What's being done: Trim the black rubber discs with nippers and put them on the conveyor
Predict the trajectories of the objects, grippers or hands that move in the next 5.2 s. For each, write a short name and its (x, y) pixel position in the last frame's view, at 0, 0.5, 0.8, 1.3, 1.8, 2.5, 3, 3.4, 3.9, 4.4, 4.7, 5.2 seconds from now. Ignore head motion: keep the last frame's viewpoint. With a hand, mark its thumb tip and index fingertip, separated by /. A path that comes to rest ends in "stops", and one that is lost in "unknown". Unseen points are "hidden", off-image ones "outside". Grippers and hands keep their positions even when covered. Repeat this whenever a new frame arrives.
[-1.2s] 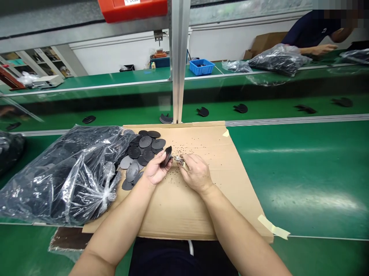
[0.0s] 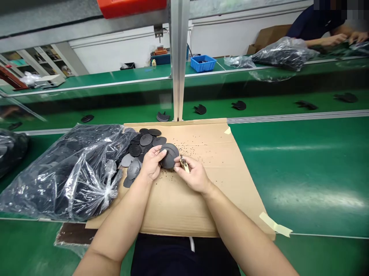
nippers with cream handles: (184, 163) (176, 165) (175, 167) (175, 169) (178, 166) (193, 153) (191, 162) (189, 159) (195, 154) (197, 153) (190, 157) (170, 156)
stack of black rubber discs: (170, 156) (162, 161) (163, 162) (163, 164) (164, 159) (170, 154) (176, 159) (175, 157) (122, 109) (117, 117) stops
stack of black rubber discs: (163, 117) (163, 117) (163, 117) (163, 117) (163, 117) (163, 117) (163, 117) (163, 117) (163, 117) (157, 94) (138, 108) (119, 149)
left hand: (167, 151)/(163, 146) (166, 153)/(169, 149) (168, 155)/(171, 151) (168, 155)/(171, 152) (168, 152)/(169, 149) (172, 154)/(170, 152) (174, 160)/(176, 158) (176, 158)/(175, 154) (127, 113)/(124, 108) (154, 113)/(149, 109) (149, 120)/(148, 119) (151, 146)/(148, 143)
right hand: (176, 167)/(175, 161) (176, 168)/(172, 161) (177, 170)/(171, 161) (178, 171)/(170, 163) (180, 169)/(176, 166) (184, 155)/(184, 153) (183, 160)/(180, 157) (184, 158)/(182, 154) (187, 152)/(189, 147) (188, 152)/(192, 144) (182, 155)/(182, 149) (168, 160)/(165, 157)

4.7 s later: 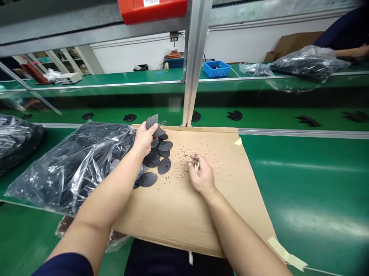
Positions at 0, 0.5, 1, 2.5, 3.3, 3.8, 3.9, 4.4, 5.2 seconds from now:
nippers with cream handles: (197, 165) (175, 161) (187, 159) (176, 160) (183, 161) (179, 168) (178, 168) (185, 158) (172, 168)
stack of black rubber discs: (152, 123) (125, 154) (160, 160) (162, 158) (161, 155) (166, 161) (166, 161) (164, 157) (158, 162)
left hand: (158, 123)/(156, 122) (157, 150)/(155, 146) (171, 161)/(169, 155) (164, 154)/(166, 154) (163, 152)/(161, 154) (168, 156)/(168, 162) (168, 156)/(168, 163) (167, 159)/(163, 148) (164, 155)/(165, 153)
right hand: (188, 162)/(188, 156) (173, 165)/(170, 162) (178, 157)/(180, 159) (176, 163)/(176, 158) (176, 161)/(175, 156) (172, 166)/(167, 162) (172, 167)/(167, 163) (177, 157)/(174, 155) (170, 170)/(167, 164)

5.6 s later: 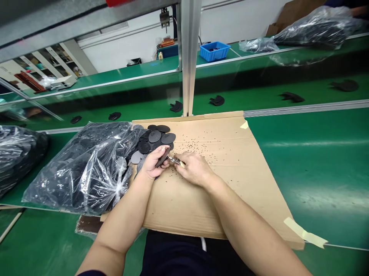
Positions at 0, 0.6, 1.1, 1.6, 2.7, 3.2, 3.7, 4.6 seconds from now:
nippers with cream handles: (177, 161) (176, 160) (199, 148) hidden (177, 139) (174, 137) (188, 146) (187, 147)
stack of black rubber discs: (163, 157) (163, 155) (147, 131) (135, 115) stops
stack of black rubber discs: (176, 107) (176, 107) (176, 107) (176, 101) (139, 142) (138, 143) (166, 150) (170, 153)
right hand: (176, 163)/(173, 159) (178, 162)/(175, 163) (189, 147)/(194, 138) unknown

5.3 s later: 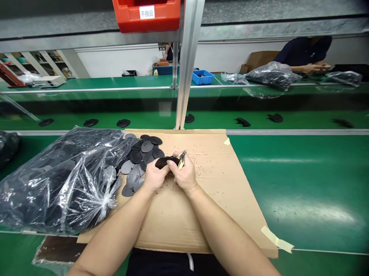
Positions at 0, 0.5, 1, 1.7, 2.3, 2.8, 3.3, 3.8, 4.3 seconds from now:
nippers with cream handles: (182, 159) (182, 158) (180, 161) (177, 166) (182, 161) (184, 162) (175, 163) stops
stack of black rubber discs: (167, 163) (167, 163) (162, 162) (165, 162) (164, 163) (167, 168) (155, 157) (158, 158) (158, 159)
left hand: (172, 164)/(169, 162) (173, 162)/(170, 158) (165, 159)/(164, 154) (165, 158)/(166, 160) (167, 166)/(158, 166) (170, 171)/(163, 170) (157, 154)/(157, 154) (159, 156)/(159, 155) (159, 157)/(158, 157)
right hand: (168, 161)/(174, 155) (172, 157)/(174, 158) (170, 164)/(168, 160) (168, 168)/(164, 161) (175, 160)/(171, 157) (175, 163)/(174, 161) (173, 165)/(171, 155) stops

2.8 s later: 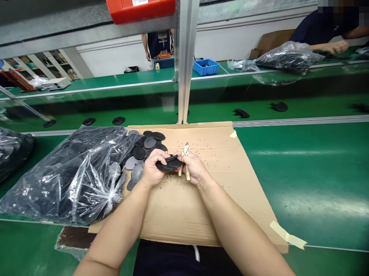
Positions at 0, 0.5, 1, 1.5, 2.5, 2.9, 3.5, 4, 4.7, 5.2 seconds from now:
nippers with cream handles: (186, 156) (177, 158) (176, 158) (175, 158) (175, 158) (182, 155) (173, 161) (172, 164) (180, 157) (183, 155)
stack of black rubber discs: (169, 163) (157, 153) (160, 154) (160, 154) (161, 154) (159, 153) (158, 156) (160, 158) (145, 156) (137, 156)
left hand: (172, 165)/(165, 165) (159, 149)/(159, 149) (161, 152)/(162, 151) (161, 152)/(160, 152) (162, 151)/(160, 151) (159, 150)/(159, 149) (161, 154)/(165, 149) (162, 153)/(165, 149) (152, 151)/(155, 148) (147, 151)/(149, 148)
right hand: (177, 158)/(176, 156) (175, 160)/(173, 150) (175, 160)/(175, 151) (177, 161)/(174, 153) (180, 162)/(174, 157) (178, 158)/(176, 151) (174, 165)/(171, 156) (174, 167)/(170, 161) (174, 159)/(172, 154) (178, 156)/(177, 149)

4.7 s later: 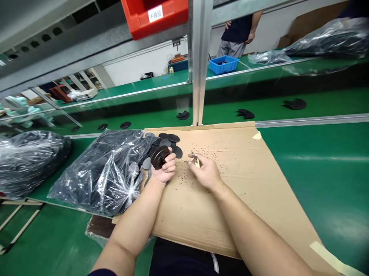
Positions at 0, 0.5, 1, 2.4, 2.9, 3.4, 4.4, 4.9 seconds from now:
nippers with cream handles: (195, 159) (199, 157) (201, 157) (204, 155) (183, 153) (203, 151) (200, 156) (195, 158)
stack of black rubber discs: (160, 157) (153, 157) (169, 145) (142, 122) stops
stack of black rubber discs: (183, 115) (183, 115) (183, 115) (182, 113) (141, 152) (151, 164) (173, 161) (174, 162)
black rubber disc: hidden hidden hidden (177, 151) (175, 153) (190, 152) (187, 158) hidden
left hand: (167, 153)/(170, 150) (163, 153)/(164, 150) (170, 145)/(169, 143) (181, 117)/(179, 115) (156, 145)/(154, 144) (173, 153)/(170, 150) (181, 159)/(178, 152) (184, 162)/(181, 157)
right hand: (189, 161)/(187, 156) (193, 158)/(192, 151) (195, 157)/(195, 151) (197, 155)/(202, 150) (177, 158)/(179, 151) (194, 153)/(195, 149) (190, 159)/(192, 159) (185, 161)/(187, 161)

